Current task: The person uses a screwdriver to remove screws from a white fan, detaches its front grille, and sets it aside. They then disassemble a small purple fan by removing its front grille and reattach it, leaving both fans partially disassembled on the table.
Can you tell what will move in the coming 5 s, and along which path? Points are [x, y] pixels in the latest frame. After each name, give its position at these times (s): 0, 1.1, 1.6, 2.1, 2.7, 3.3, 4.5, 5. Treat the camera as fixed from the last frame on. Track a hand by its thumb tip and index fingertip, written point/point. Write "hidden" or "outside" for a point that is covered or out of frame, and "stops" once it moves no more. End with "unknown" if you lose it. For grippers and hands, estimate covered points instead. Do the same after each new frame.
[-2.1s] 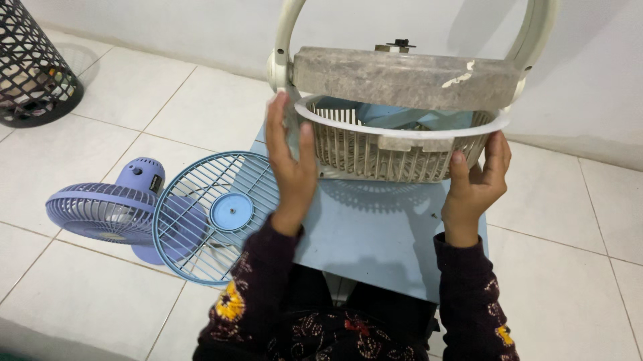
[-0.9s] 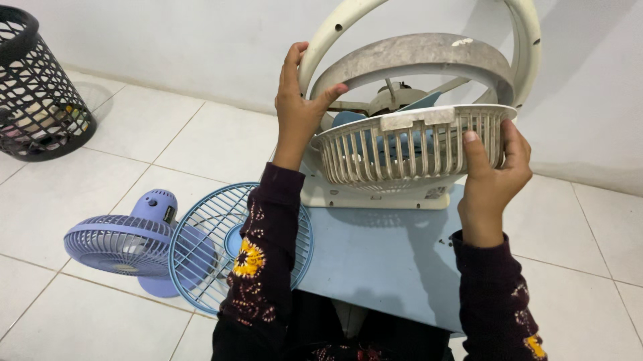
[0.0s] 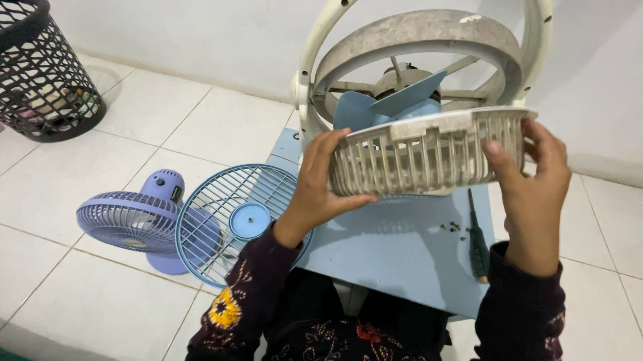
white plastic fan grille: [427, 155] [188, 176] [183, 137] [158, 130] [121, 143] [39, 149] [155, 160] [187, 152]
round blue fan grille: [249, 222] [249, 222] [249, 222] [249, 222] [247, 213] [246, 179] [210, 146] [204, 154]
left hand: [375, 205]/[346, 133] [183, 245]/[136, 193] [151, 196]/[95, 194] [126, 208]/[57, 201] [95, 216]/[12, 212] [29, 223]/outside [112, 212]/[55, 188] [108, 202]/[91, 177]
right hand: [492, 149]/[523, 129] [293, 153]/[291, 150] [255, 169]/[258, 148] [282, 173]/[291, 164] [299, 189]/[303, 182] [313, 164]/[315, 155] [286, 135]/[288, 129] [281, 139]/[276, 125]

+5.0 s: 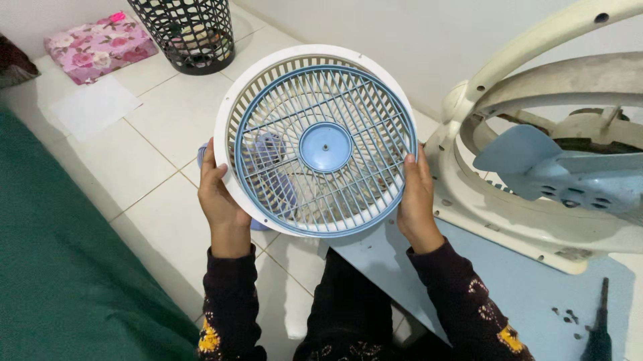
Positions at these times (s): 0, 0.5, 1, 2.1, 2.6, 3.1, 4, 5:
white plastic fan grille: [309, 140] [320, 130] [312, 102] [323, 143] [321, 146] [325, 155] stops
round blue fan grille: [325, 147] [323, 135] [314, 100] [323, 140] [321, 146] [326, 154] stops
cream fan body with blue blades: [573, 170] [573, 170] [573, 170] [573, 170] [573, 170] [573, 170] [608, 177] outside
left hand: [226, 167]/[218, 137] [264, 174]/[263, 155] [278, 149]/[263, 136] [313, 154]/[296, 167] [332, 153]/[314, 164] [384, 127]/[370, 112] [491, 104]/[478, 76] [533, 44]/[531, 14]
right hand: [410, 156]/[405, 136] [419, 135]/[406, 121] [398, 144]/[392, 134] [418, 191]/[406, 188] [422, 195]/[409, 192] [477, 214]/[463, 208] outside outside

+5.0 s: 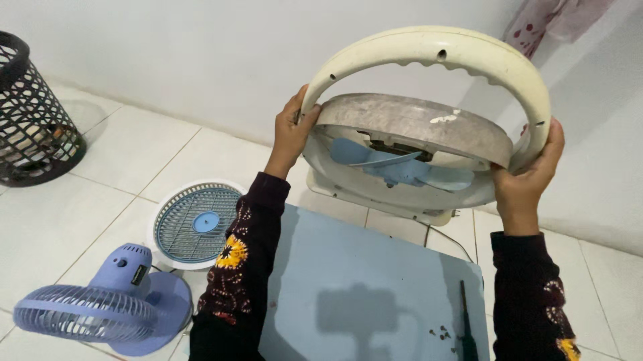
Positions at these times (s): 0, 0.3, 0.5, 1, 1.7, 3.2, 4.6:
cream fan body with blue blades: [404, 155] [389, 168] [382, 181] [378, 190] [375, 189] [370, 252] [370, 252]
small purple desk fan: [98, 306] [98, 306] [98, 306] [98, 306] [98, 306] [75, 303] [66, 270]
left hand: [317, 107]/[310, 84] [319, 131]/[312, 113] [321, 148]/[318, 131] [325, 165]/[320, 151] [321, 168]/[316, 154] [87, 262]/[83, 250] outside
right hand: [492, 156]/[544, 121] [475, 178]/[502, 136] [465, 175]/[473, 155] [444, 184]/[453, 174] [434, 187]/[446, 178] [235, 249]/[239, 226] [78, 323]/[86, 251]

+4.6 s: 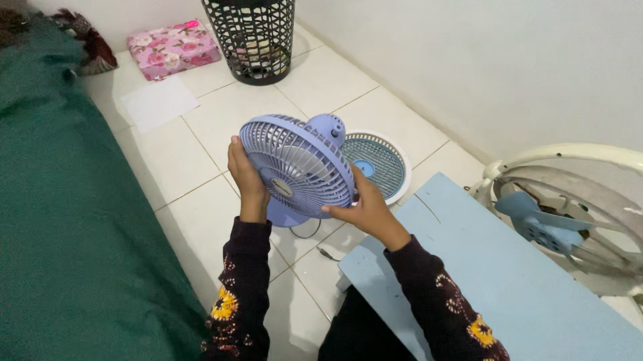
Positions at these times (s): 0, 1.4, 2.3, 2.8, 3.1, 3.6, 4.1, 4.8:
small purple desk fan: [297, 167] [640, 265] [618, 250] [614, 249] [640, 252] [630, 260] [601, 293] [582, 320]
left hand: [232, 140]/[250, 138] [544, 229]/[540, 212] [535, 279]/[531, 261] [534, 269]/[537, 252] [548, 262]/[550, 244] [597, 217]/[582, 203] [600, 251]/[579, 229] [568, 282]/[563, 246]
right hand: [324, 210]/[340, 159] outside [632, 336]/[638, 315] outside outside outside outside outside

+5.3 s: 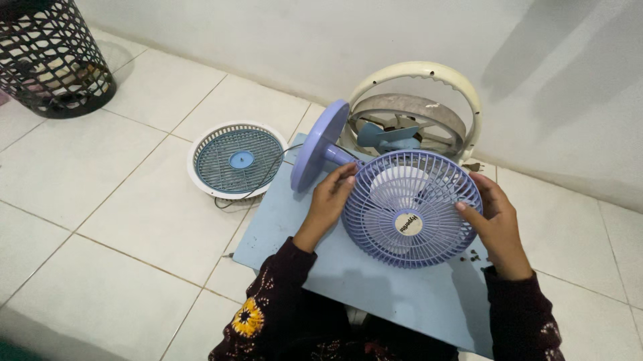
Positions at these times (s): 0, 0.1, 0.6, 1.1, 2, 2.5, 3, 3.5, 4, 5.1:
left hand: [356, 182]/[356, 164] [347, 184]/[350, 171] [347, 191]/[348, 181] [345, 191]/[346, 183] [340, 191]/[342, 182] [359, 165]/[362, 155] [379, 155]/[382, 149] [381, 152]/[380, 152] [384, 154]/[384, 147] [459, 176]/[462, 173]
right hand: [457, 203]/[468, 173] [453, 191]/[467, 160] [349, 184]/[353, 175] [348, 185]/[358, 179] [350, 178]/[363, 169] [419, 166]/[421, 147] [423, 157]/[422, 153] [424, 155]/[426, 155] [433, 157]/[430, 149] [464, 193]/[461, 192]

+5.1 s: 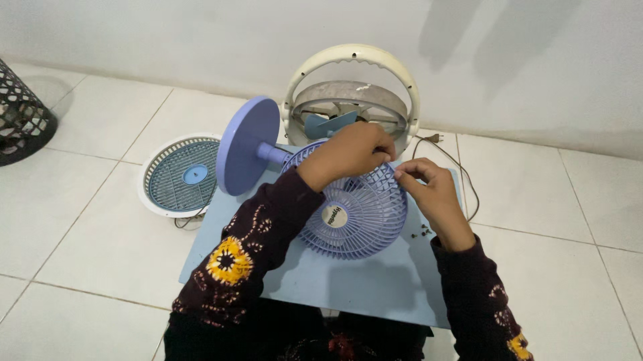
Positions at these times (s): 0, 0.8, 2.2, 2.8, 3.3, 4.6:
left hand: [386, 158]/[390, 155] [384, 161]/[392, 156] [385, 173]/[382, 167] [389, 181]/[386, 166] [382, 181]/[386, 160] [397, 243]/[399, 234]
right hand: [397, 175]/[396, 173] [400, 170]/[400, 168] [409, 172]/[409, 173] [408, 171]/[407, 173] [407, 172]/[408, 175] [408, 230]/[405, 222]

